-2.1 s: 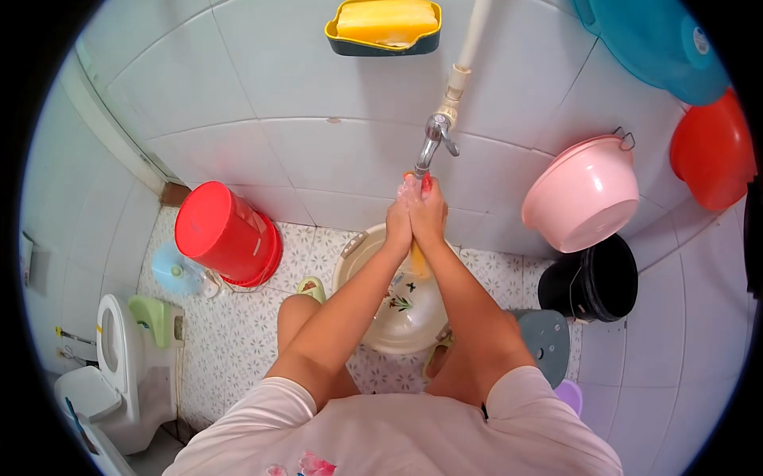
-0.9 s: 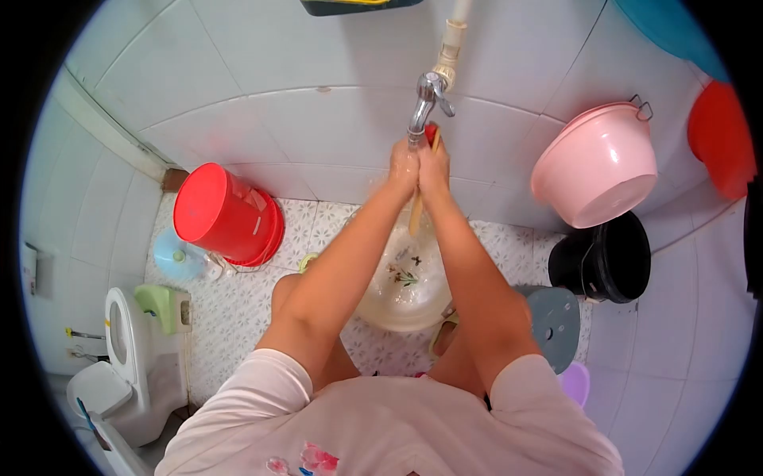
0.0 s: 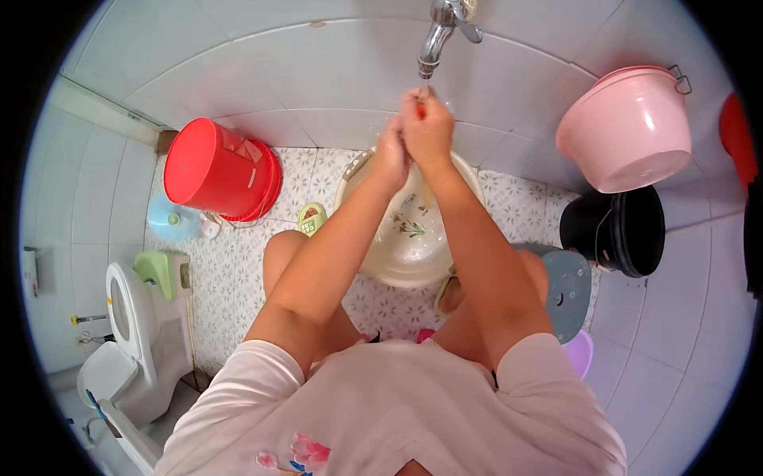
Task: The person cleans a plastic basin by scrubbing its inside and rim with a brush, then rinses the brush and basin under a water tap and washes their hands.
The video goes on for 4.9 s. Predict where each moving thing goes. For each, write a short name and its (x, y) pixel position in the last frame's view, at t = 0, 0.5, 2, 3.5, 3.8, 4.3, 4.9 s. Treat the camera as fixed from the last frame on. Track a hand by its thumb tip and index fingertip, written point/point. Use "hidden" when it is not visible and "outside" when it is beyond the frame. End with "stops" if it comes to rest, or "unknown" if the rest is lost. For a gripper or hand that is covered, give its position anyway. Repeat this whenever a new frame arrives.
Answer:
cream plastic basin with flower print: (409, 219) (409, 219) (409, 219) (381, 224) (420, 220) (359, 225) (246, 278)
red scrub brush with yellow handle: (422, 113) hidden hidden (435, 235) (471, 244) (389, 232) (199, 308)
chrome tap lever: (469, 30) (469, 30) (467, 30) hidden hidden hidden (434, 24)
left hand: (397, 110)/(420, 108) (416, 97)/(433, 108) (506, 52)/(423, 1) (353, 283)/(351, 276) (376, 271)/(375, 262) (343, 289)/(332, 279) (295, 322)/(298, 318)
right hand: (409, 99)/(412, 98) (392, 98)/(391, 91) (399, 108)/(407, 108) (431, 223)/(445, 217) (470, 232)/(482, 231) (378, 219)/(392, 215) (192, 312)/(196, 301)

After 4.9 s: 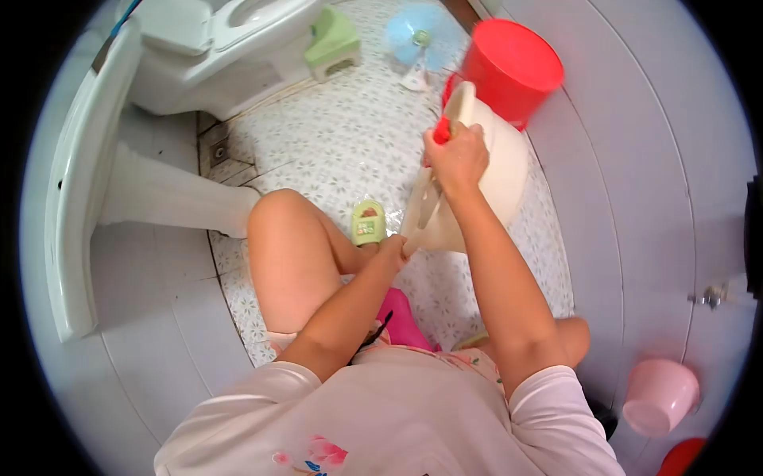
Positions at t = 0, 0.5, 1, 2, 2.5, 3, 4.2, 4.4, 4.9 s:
cream plastic basin with flower print: (469, 178) (421, 129) (556, 228) (670, 347) (668, 337) (658, 343) (645, 327) (648, 325) (641, 312)
red scrub brush with yellow handle: (440, 140) (369, 100) (557, 216) (624, 312) (640, 305) (633, 310) (626, 313) (623, 312) (615, 318)
chrome tap lever: (712, 299) (712, 299) (712, 299) (712, 299) (712, 299) (708, 321) stops
left hand: (408, 238)/(407, 235) (407, 217)/(414, 214) (462, 259)/(461, 254) (688, 287)/(679, 288) (713, 311)/(704, 314) (707, 337)/(701, 329) (637, 283)/(634, 288) (639, 286)/(638, 290) (616, 310)/(621, 300)
right hand: (432, 131)/(445, 131) (361, 101)/(381, 99) (560, 203)/(569, 209) (637, 303)/(637, 304) (652, 294)/(652, 292) (644, 294)/(643, 293) (650, 281)/(646, 290) (647, 283)/(645, 291) (639, 277)/(645, 273)

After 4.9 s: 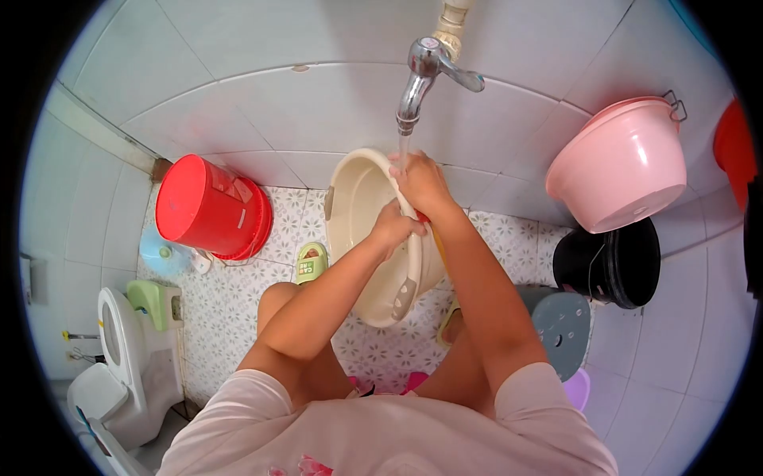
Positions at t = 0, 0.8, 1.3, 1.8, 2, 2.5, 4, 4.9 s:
cream plastic basin with flower print: (384, 238) (398, 241) (402, 241) (399, 234) (397, 228) (396, 229) (378, 219) (379, 221)
red scrub brush with yellow handle: (432, 231) (425, 211) (421, 198) (457, 227) (465, 225) (483, 219) (445, 214) (453, 213)
left hand: (421, 226)/(421, 205) (424, 213)/(430, 202) (413, 184)/(422, 188) (404, 174)/(422, 182) (390, 164)/(410, 172) (394, 167)/(419, 179) (374, 159)/(408, 164) (369, 160)/(409, 164)
right hand: (391, 176)/(398, 159) (420, 193)/(424, 186) (415, 202)/(418, 191) (416, 196)/(421, 189) (414, 198)/(420, 191) (390, 187)/(402, 174) (392, 175)/(403, 171) (402, 167)/(409, 169)

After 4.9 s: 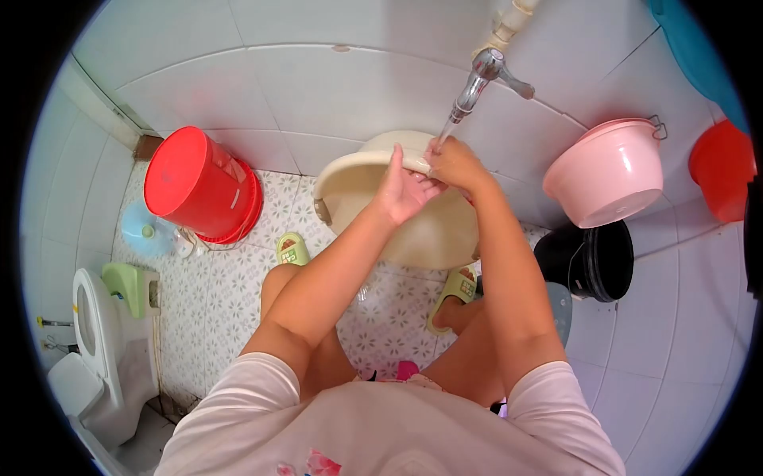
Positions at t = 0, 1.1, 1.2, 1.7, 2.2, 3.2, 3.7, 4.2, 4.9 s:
cream plastic basin with flower print: (401, 202) (402, 204) (401, 204) (402, 209) (408, 213) (380, 220) (383, 237) (386, 244) (386, 244)
red scrub brush with yellow handle: (470, 199) (463, 205) (470, 204) (477, 202) (482, 210) (453, 250) (458, 264) (421, 203) (429, 176)
left hand: (400, 144)/(431, 153) (397, 151)/(421, 158) (393, 147)/(418, 154) (393, 142)/(419, 151) (371, 140)/(395, 145) (443, 268)/(447, 236) (420, 307)/(422, 277) (407, 227)/(401, 226) (437, 166)/(439, 164)
right hand: (428, 154)/(431, 157) (424, 163)/(423, 162) (431, 162)/(430, 160) (438, 164)/(437, 160) (444, 179)/(444, 169) (434, 190)/(434, 194) (463, 226)/(465, 224) (406, 163)/(410, 156) (423, 134)/(422, 142)

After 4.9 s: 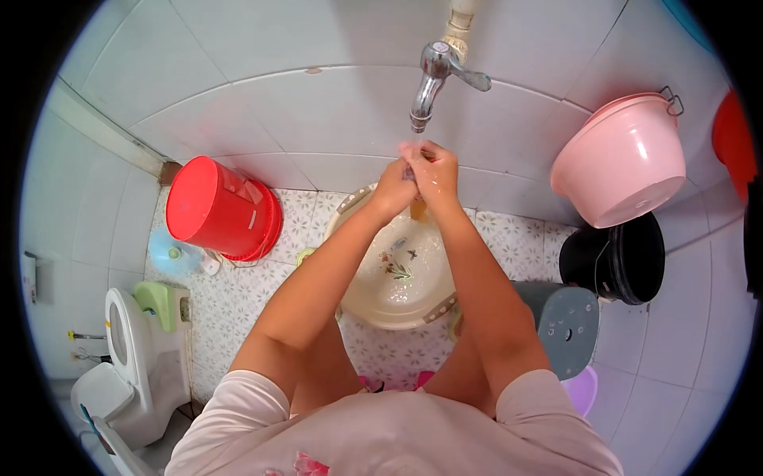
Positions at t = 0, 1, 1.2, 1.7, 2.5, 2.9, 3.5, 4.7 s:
cream plastic basin with flower print: (396, 256) (396, 256) (396, 256) (396, 256) (396, 256) (397, 255) (409, 277) (413, 270)
red scrub brush with yellow handle: (416, 188) (414, 183) (414, 181) (406, 189) (396, 239) (400, 278) (409, 310) (412, 310)
chrome tap lever: (472, 77) (476, 81) (474, 82) (432, 91) hidden hidden hidden hidden
left hand: (424, 176)/(429, 174) (424, 180)/(427, 163) (421, 178)/(422, 161) (420, 186)/(415, 171) (395, 245)/(398, 231) (403, 282)/(404, 269) (407, 318)/(410, 306) (416, 319)/(413, 307)
right hand: (402, 146)/(405, 154) (475, 122)/(482, 102) (477, 125)/(482, 106) (428, 135)/(426, 121) (412, 258)/(419, 230) (428, 298)/(441, 307) (448, 317)/(453, 320) (454, 283)/(465, 282)

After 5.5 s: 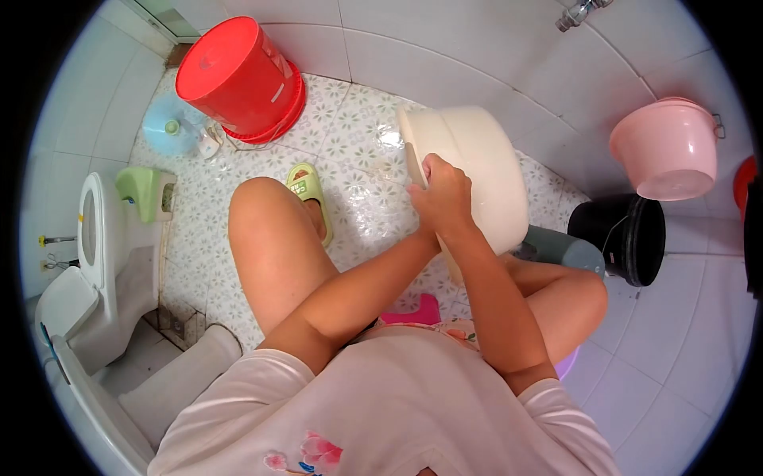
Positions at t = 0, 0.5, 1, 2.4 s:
cream plastic basin with flower print: (467, 184) (465, 178) (444, 148) (436, 171)
left hand: (451, 190)/(451, 187) (444, 186)/(443, 182) (436, 172)/(429, 162) (432, 184)/(432, 168)
right hand: (414, 189)/(428, 181) (404, 183)/(420, 175) (490, 146)/(506, 151) (468, 185)/(474, 161)

